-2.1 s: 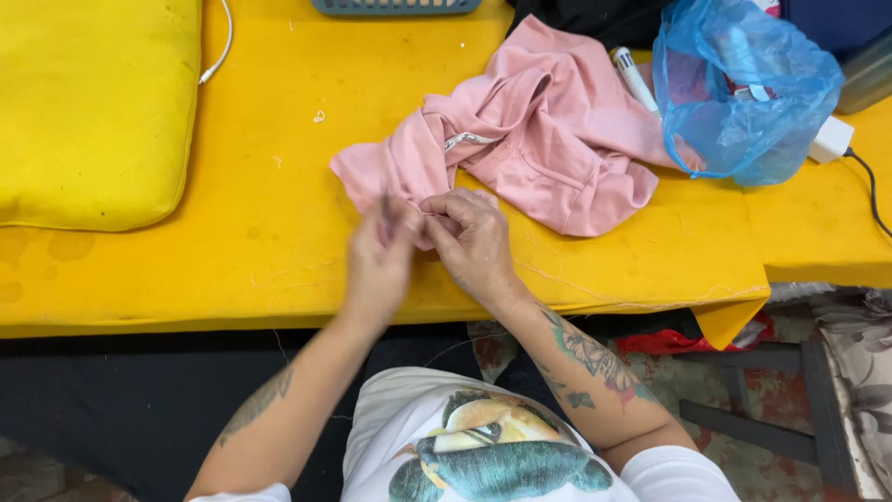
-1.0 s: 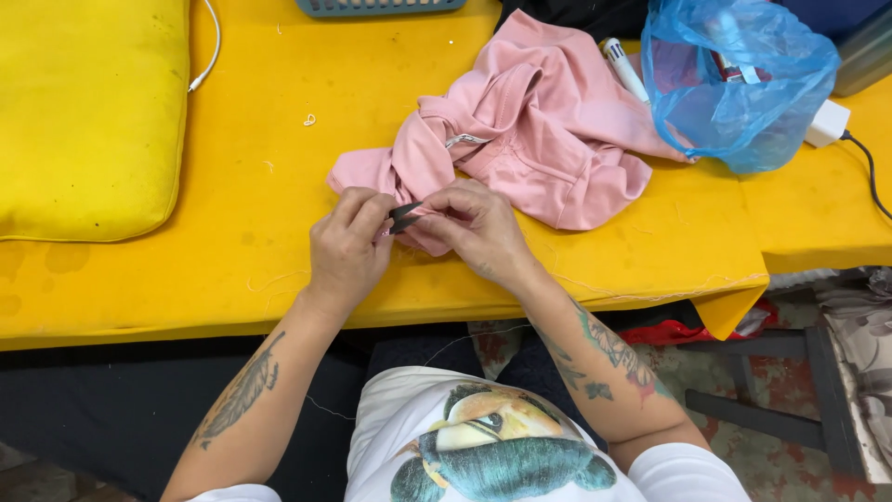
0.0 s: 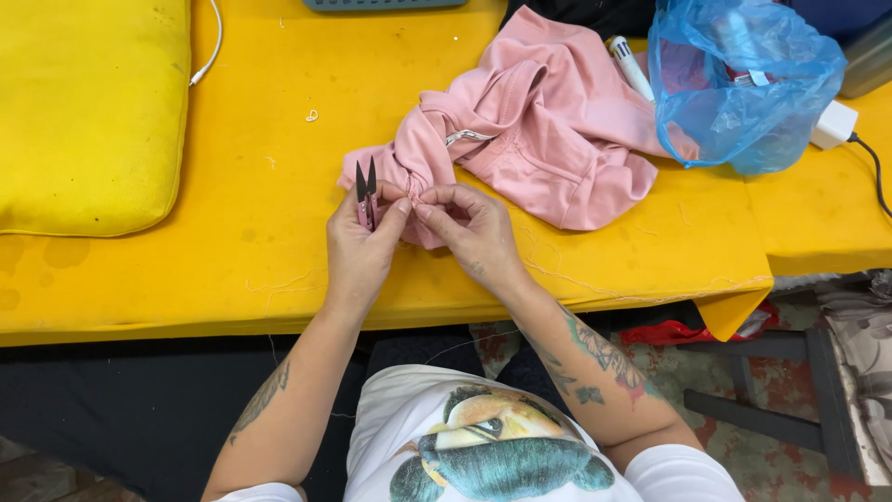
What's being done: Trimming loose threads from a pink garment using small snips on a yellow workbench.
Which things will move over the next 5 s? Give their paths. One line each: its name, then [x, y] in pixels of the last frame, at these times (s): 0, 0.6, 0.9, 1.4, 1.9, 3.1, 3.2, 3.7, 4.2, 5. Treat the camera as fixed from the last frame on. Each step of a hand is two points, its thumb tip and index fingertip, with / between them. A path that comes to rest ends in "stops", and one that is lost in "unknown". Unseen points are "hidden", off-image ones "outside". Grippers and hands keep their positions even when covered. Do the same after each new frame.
small pink-handled thread snips: [367, 194] [405, 227] [401, 229] [399, 227] [396, 212] [396, 214] [395, 220] [397, 228] [398, 221] [404, 243]
left hand: [405, 203]/[399, 194] [405, 236]/[406, 205] [402, 238]/[402, 209] [402, 238]/[404, 210] [392, 218]/[403, 192] [394, 224]/[401, 202] [397, 233]/[399, 208] [402, 240]/[403, 213] [398, 231]/[404, 210] [411, 258]/[406, 230]
right hand: [419, 209]/[421, 202] [415, 213]/[412, 204] [410, 215]/[409, 205] [412, 210]/[411, 203] [413, 213]/[410, 207] [416, 209]/[414, 204] [418, 209]/[415, 203] [418, 210]/[415, 204] [416, 211]/[413, 205] [416, 230]/[419, 222]

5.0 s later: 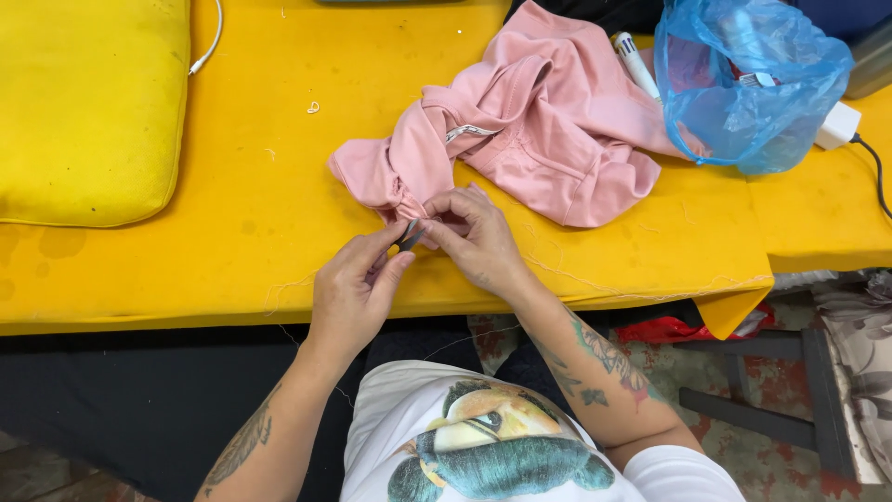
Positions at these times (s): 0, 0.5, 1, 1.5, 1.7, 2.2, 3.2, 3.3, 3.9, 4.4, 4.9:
small pink-handled thread snips: [406, 238] [411, 232] [410, 233] [403, 221] [401, 220] [410, 222] [401, 227] [404, 228] stops
left hand: [412, 254]/[408, 226] [415, 247]/[409, 221] [412, 249]/[410, 226] [395, 228]/[411, 209] [393, 225]/[410, 204] [401, 227]/[421, 202] [404, 241]/[408, 210] [407, 243]/[407, 210] [408, 242]/[409, 209] [411, 234]/[412, 199] [416, 235]/[422, 198]
right hand: [417, 225]/[420, 217] [423, 223]/[422, 217] [423, 218]/[422, 217] [420, 216]/[419, 214] [418, 213]/[416, 211] [426, 200]/[426, 204] [419, 211]/[415, 208] [424, 209]/[417, 205] stops

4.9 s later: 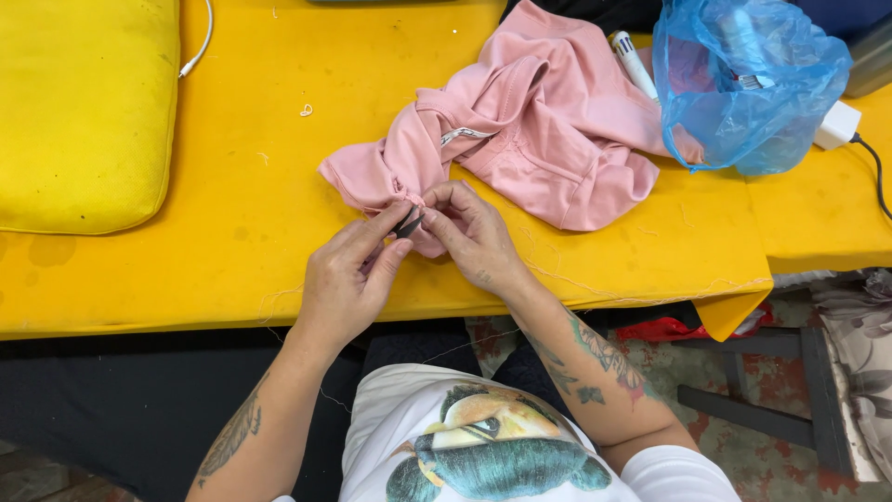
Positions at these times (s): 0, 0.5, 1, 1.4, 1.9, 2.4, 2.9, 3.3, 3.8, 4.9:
small pink-handled thread snips: [403, 229] [406, 229] [407, 230] [406, 222] [404, 215] [374, 213] [406, 233] [405, 232] [407, 223] [389, 214]
left hand: [411, 239]/[417, 202] [411, 242]/[414, 208] [412, 243]/[410, 213] [409, 235]/[417, 204] [400, 222]/[412, 198] [394, 220]/[391, 187] [408, 248]/[409, 217] [408, 245]/[409, 214] [408, 237]/[415, 207] [404, 214]/[409, 213]
right hand: [425, 213]/[420, 209] [422, 213]/[419, 207] [421, 212]/[420, 206] [423, 211]/[421, 211] [413, 220]/[416, 210] [409, 227]/[411, 213] [429, 213]/[425, 210] [428, 212]/[425, 210] [424, 209]/[422, 210] [420, 219]/[422, 219]

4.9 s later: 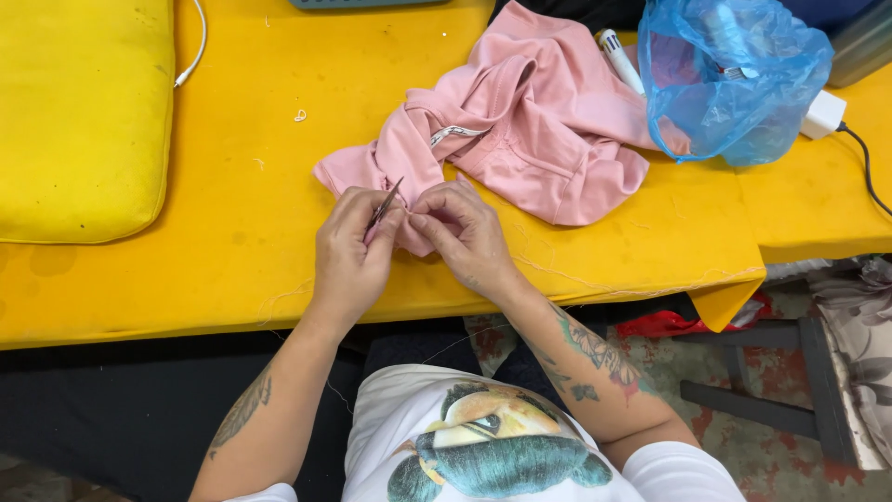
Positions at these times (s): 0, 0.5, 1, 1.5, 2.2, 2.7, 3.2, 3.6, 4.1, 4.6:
pink garment: [492, 128] [491, 129] [490, 127] [491, 134] [504, 146] [530, 149] [545, 152] [557, 152] [556, 153] [542, 146]
small pink-handled thread snips: [381, 211] [390, 232] [359, 228] [386, 258] [415, 196] [462, 237] [497, 211] [526, 204] [507, 179] [472, 185]
left hand: [395, 210]/[400, 210] [425, 239]/[395, 214] [392, 233]/[386, 229] [414, 260]/[389, 224] [426, 200]/[430, 186] [444, 235]/[469, 218] [505, 235]/[506, 186] [522, 217]/[532, 186] [509, 199]/[518, 158] [475, 201]/[493, 185]
right hand: [411, 215]/[413, 215] [423, 201]/[416, 208] [501, 170]/[488, 180] [447, 203]/[443, 200] [709, 204]/[755, 145] [635, 190]/[645, 206] [717, 166]/[702, 182] [764, 180]/[746, 199] outside/[857, 246] [533, 201]/[529, 191]

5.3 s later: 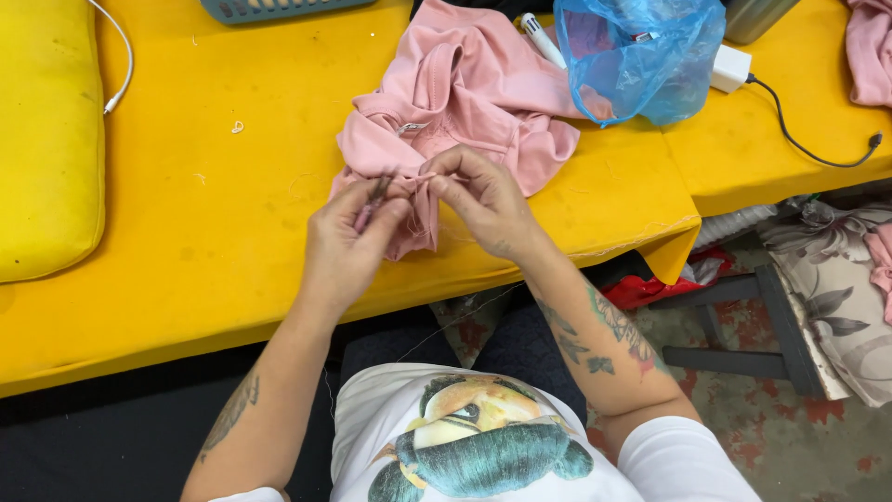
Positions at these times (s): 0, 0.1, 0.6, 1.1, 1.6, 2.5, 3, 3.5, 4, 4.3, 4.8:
pink garment: [453, 123] [455, 123] [452, 120] [451, 120] [448, 121] [360, 117] [410, 116] [400, 116] [404, 124] [440, 120] [437, 131]
small pink-handled thread snips: [374, 201] [383, 203] [358, 202] [343, 202] [348, 213] [85, 100] [171, 69] [280, 160] [310, 144] [302, 140] [339, 214]
left hand: [404, 204]/[404, 193] [414, 207]/[402, 190] [398, 200]/[393, 187] [384, 205]/[379, 195] [373, 213]/[370, 207] [96, 118]/[83, 137] [193, 83]/[179, 90] [298, 178]/[297, 168] [309, 148]/[324, 123] [322, 155]/[329, 152] [341, 228]/[333, 185]
right hand: [432, 179]/[427, 179] [431, 179]/[425, 180] [414, 195]/[409, 188] [412, 203]/[382, 199] [391, 177]/[388, 177] [426, 52]/[412, 37] [452, 32]/[447, 19] [394, 92]/[394, 96] [437, 85]/[433, 103] [485, 66]/[479, 83] [389, 169]/[398, 128]

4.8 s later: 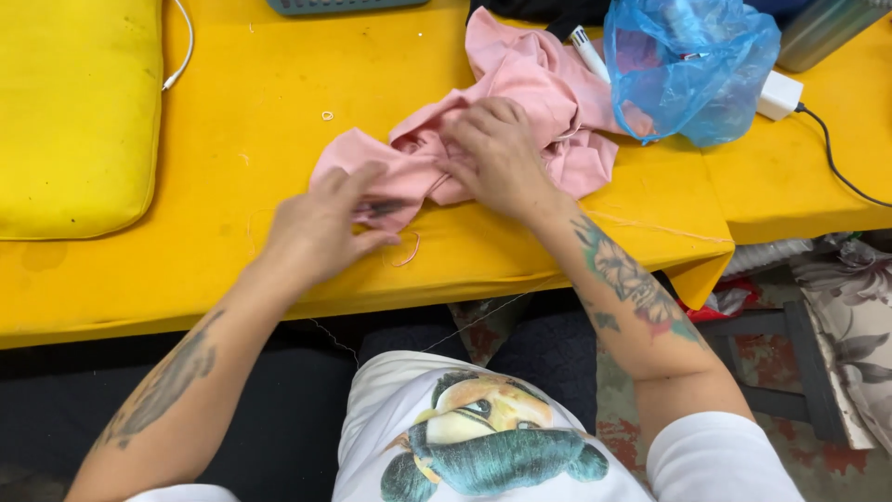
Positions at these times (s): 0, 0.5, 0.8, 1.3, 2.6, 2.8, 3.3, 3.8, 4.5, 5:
pink garment: [481, 137] [513, 117] [520, 120] [528, 116] stops
small pink-handled thread snips: [376, 209] [414, 197] [438, 189] [480, 176] [485, 187] [483, 186] [486, 193] [480, 197] [484, 196] [488, 145]
right hand: [431, 170]/[443, 131] [490, 152]/[499, 174] [513, 166]/[497, 156] [525, 160]/[507, 174] [510, 187]/[504, 184] [513, 188]/[516, 179] [510, 191]/[533, 165] [509, 195]/[531, 174] [503, 199]/[531, 171] [496, 184]/[523, 151]

